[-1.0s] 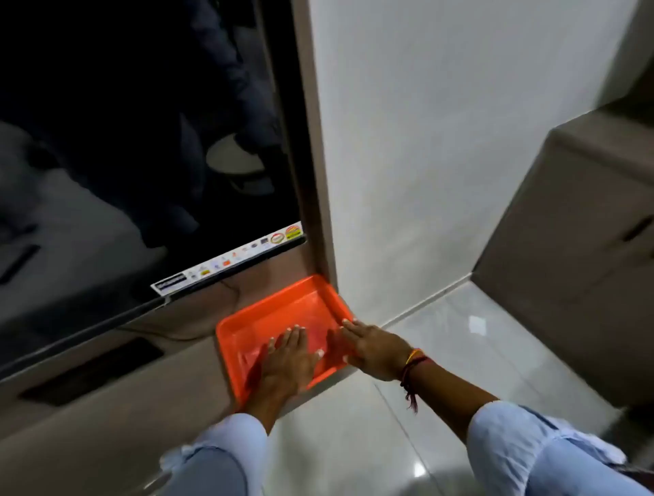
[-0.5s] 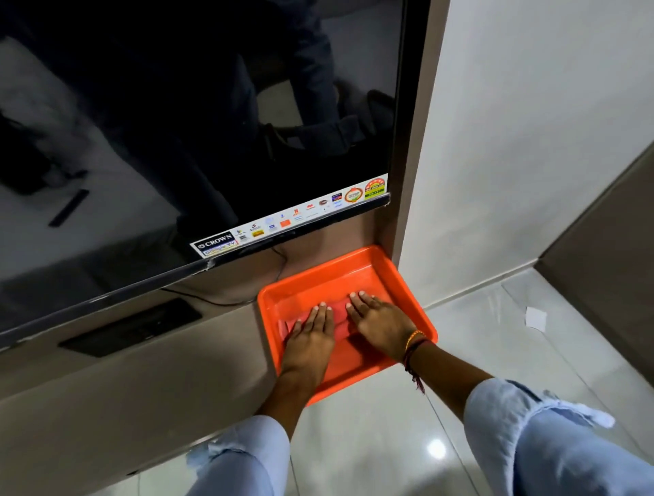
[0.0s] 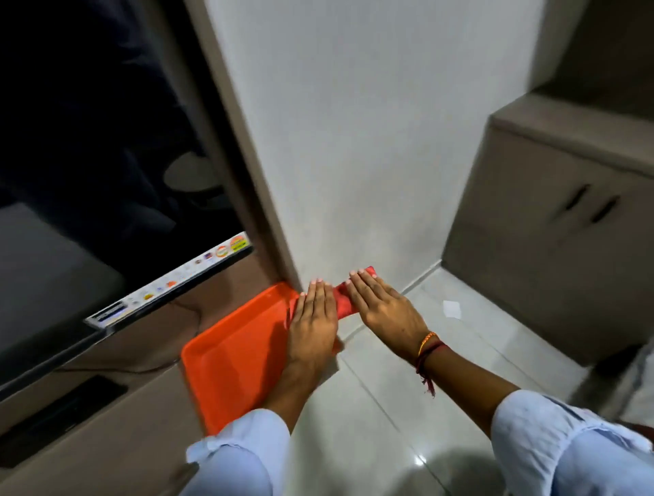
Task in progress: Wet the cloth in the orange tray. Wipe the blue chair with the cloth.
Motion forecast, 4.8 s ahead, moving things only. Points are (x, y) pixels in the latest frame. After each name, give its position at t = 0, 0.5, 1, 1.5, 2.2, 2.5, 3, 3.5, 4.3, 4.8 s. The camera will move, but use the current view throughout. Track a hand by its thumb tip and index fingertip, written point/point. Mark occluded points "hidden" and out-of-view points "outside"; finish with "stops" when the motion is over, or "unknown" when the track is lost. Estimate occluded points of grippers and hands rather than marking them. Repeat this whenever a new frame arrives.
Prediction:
red cloth: (337, 300) outside outside outside outside outside outside outside outside outside
left hand: (323, 323)/(322, 294) outside outside outside outside outside outside outside outside (620, 448)/outside
right hand: (372, 302)/(358, 284) outside outside outside outside outside outside outside outside outside

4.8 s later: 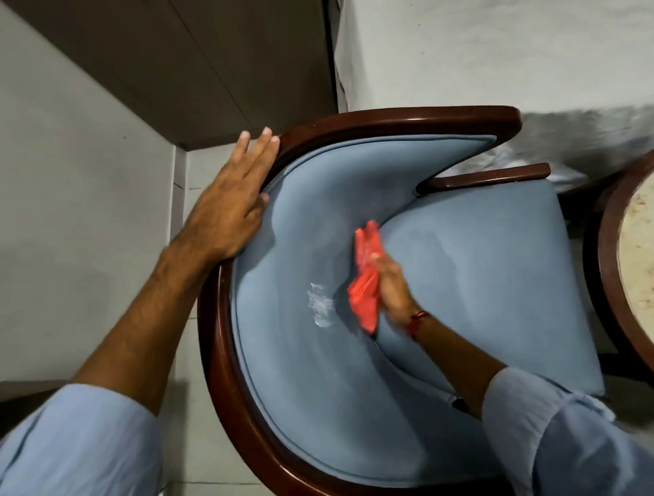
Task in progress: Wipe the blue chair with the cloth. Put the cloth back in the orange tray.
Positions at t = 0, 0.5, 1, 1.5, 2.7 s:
red cloth: (366, 278) (329, 324) (314, 307) (354, 409) outside
left hand: (263, 189)/(271, 134) (259, 190)/(269, 131) (256, 187)/(268, 129) (274, 191)/(268, 133) outside
right hand: (362, 258)/(368, 234) (322, 313)/(331, 272) (307, 303)/(319, 263) (359, 420)/(333, 363) outside

